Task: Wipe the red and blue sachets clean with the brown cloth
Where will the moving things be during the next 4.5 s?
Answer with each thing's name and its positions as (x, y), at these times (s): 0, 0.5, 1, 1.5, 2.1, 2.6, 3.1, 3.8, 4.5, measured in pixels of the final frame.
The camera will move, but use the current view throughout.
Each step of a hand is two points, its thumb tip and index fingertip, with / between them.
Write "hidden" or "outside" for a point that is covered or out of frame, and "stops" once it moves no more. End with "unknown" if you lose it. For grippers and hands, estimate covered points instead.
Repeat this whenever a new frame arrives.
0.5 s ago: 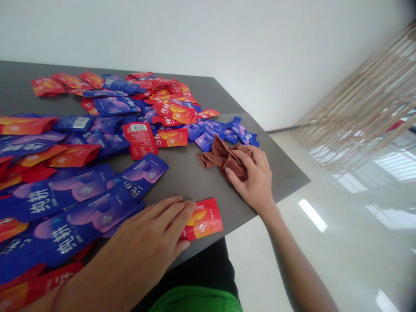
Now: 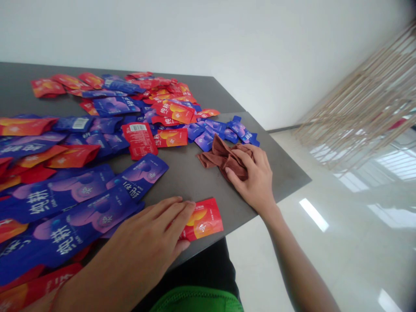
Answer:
brown cloth: (229, 159) (229, 159) (229, 159) (229, 159) (229, 159) (229, 159) (232, 162) (236, 164) (236, 164)
red sachet: (200, 220) (200, 220) (201, 221) (201, 220) (201, 221) (201, 220) (194, 207) stops
left hand: (180, 231)/(196, 209) (180, 231)/(195, 209) (179, 233)/(195, 210) (180, 231)/(195, 211) (179, 232)/(195, 209) (179, 233)/(195, 210) (172, 231)/(179, 209) stops
right hand: (228, 169)/(231, 153) (228, 170)/(231, 154) (228, 169)/(231, 154) (228, 169)/(231, 154) (228, 169)/(231, 154) (228, 170)/(231, 154) (229, 190)/(224, 178) (214, 237)/(206, 217) (213, 237)/(204, 213)

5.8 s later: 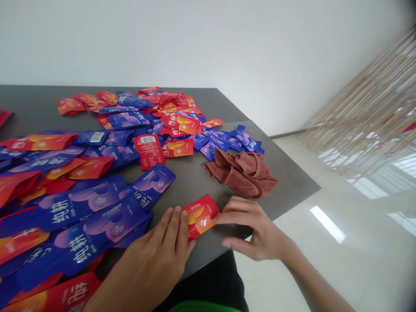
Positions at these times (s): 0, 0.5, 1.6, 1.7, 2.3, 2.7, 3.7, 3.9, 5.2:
brown cloth: (242, 173) (242, 173) (234, 174) (228, 171) stops
red sachet: (200, 217) (200, 216) (202, 220) (204, 220) (180, 197) outside (53, 147) (55, 142) (55, 142)
left hand: (183, 239)/(187, 217) (184, 239)/(186, 216) (182, 246)/(190, 219) (185, 245)/(191, 219) (123, 236)/(147, 205) outside outside outside (154, 155)/(149, 146)
right hand: (221, 249)/(212, 224) (224, 249)/(217, 229) (230, 186)/(234, 163) (227, 182)/(230, 161) (228, 181)/(227, 167) stops

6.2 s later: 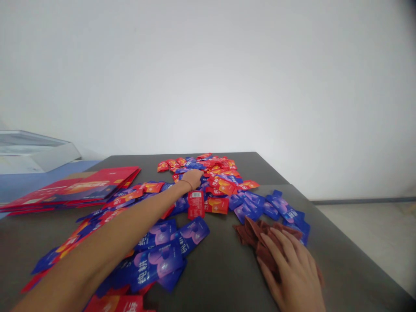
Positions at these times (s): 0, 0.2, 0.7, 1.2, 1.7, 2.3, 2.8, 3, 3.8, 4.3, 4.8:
blue sachet: hidden hidden (192, 178) (191, 175) (187, 177) (214, 260) (224, 269) (226, 267) (229, 266) (227, 268) (225, 268)
left hand: (205, 182)/(204, 176) (199, 179)/(198, 172) (190, 179)/(190, 172) (190, 178)/(190, 171) (193, 180)/(192, 179) (205, 266)/(205, 261) (223, 260)/(226, 242) (221, 263)/(232, 238) (237, 302)/(233, 252) (223, 306)/(245, 276) outside/(226, 288)

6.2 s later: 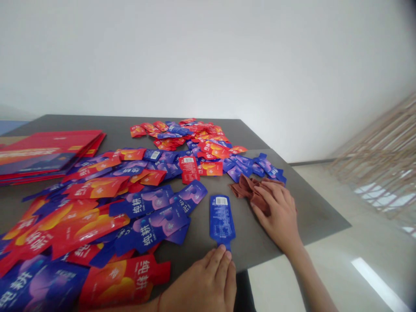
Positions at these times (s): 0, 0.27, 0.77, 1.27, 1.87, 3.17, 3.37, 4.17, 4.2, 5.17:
brown cloth: (254, 193) (254, 193) (254, 193) (254, 193) (254, 193) (239, 215) (229, 227) (235, 192) (236, 192) (232, 207)
left hand: (231, 288)/(235, 267) (234, 280)/(237, 257) (235, 268)/(237, 250) (217, 274)/(225, 258) (219, 291)/(235, 245) (226, 277)/(226, 252) stops
right hand: (255, 202)/(254, 188) (255, 202)/(255, 188) (254, 202)/(255, 189) (254, 202)/(254, 188) (254, 201)/(254, 189) (244, 226)/(238, 209) (231, 252)/(217, 233) (238, 199)/(230, 188) (239, 197)/(232, 186) (237, 221)/(226, 208)

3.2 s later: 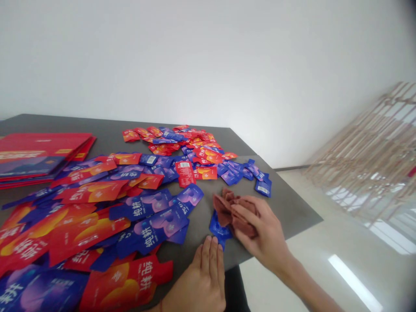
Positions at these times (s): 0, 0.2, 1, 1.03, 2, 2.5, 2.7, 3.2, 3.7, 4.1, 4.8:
brown cloth: (235, 213) (227, 225) (230, 194) (231, 193) (228, 207) (241, 188) (253, 188) (254, 193) (252, 194) stops
blue sachet: (220, 228) (221, 227) (222, 222) (222, 221) (221, 226) (222, 219) (222, 220) (222, 220) (223, 221) (233, 226) (222, 229)
left hand: (224, 274)/(223, 250) (225, 276)/(221, 253) (224, 274)/(222, 251) (224, 274)/(222, 251) (223, 275)/(222, 252) (223, 274)/(222, 251) (230, 280)/(225, 244) (224, 278)/(239, 237) (224, 287)/(230, 236) (229, 262)/(226, 247) (224, 285)/(222, 262)
right hand: (239, 224)/(233, 208) (228, 249)/(215, 232) (232, 200)/(225, 191) (234, 198)/(227, 189) (232, 220)/(223, 209) (245, 192)/(242, 187) (261, 193)/(260, 186) (261, 202)/(260, 190) (258, 203)/(257, 192) stops

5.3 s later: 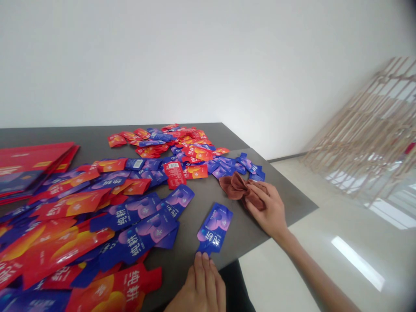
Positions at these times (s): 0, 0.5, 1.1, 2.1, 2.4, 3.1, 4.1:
brown cloth: (242, 190) (239, 211) (216, 222) (217, 231) (218, 220) (227, 195) (237, 187)
blue sachet: (215, 229) (214, 232) (208, 242) (209, 240) (210, 240) (215, 228) (216, 228)
left hand: (212, 283)/(214, 267) (214, 276)/(214, 266) (215, 279)/(215, 266) (216, 282)/(214, 269) (216, 277)/(214, 266) (212, 274)/(213, 265) (217, 281)/(228, 240)
right hand: (248, 199)/(247, 188) (243, 220)/(237, 204) (220, 243)/(208, 227) (216, 259)/(206, 239) (222, 240)/(211, 224) (233, 203)/(225, 198) (244, 194)/(241, 183)

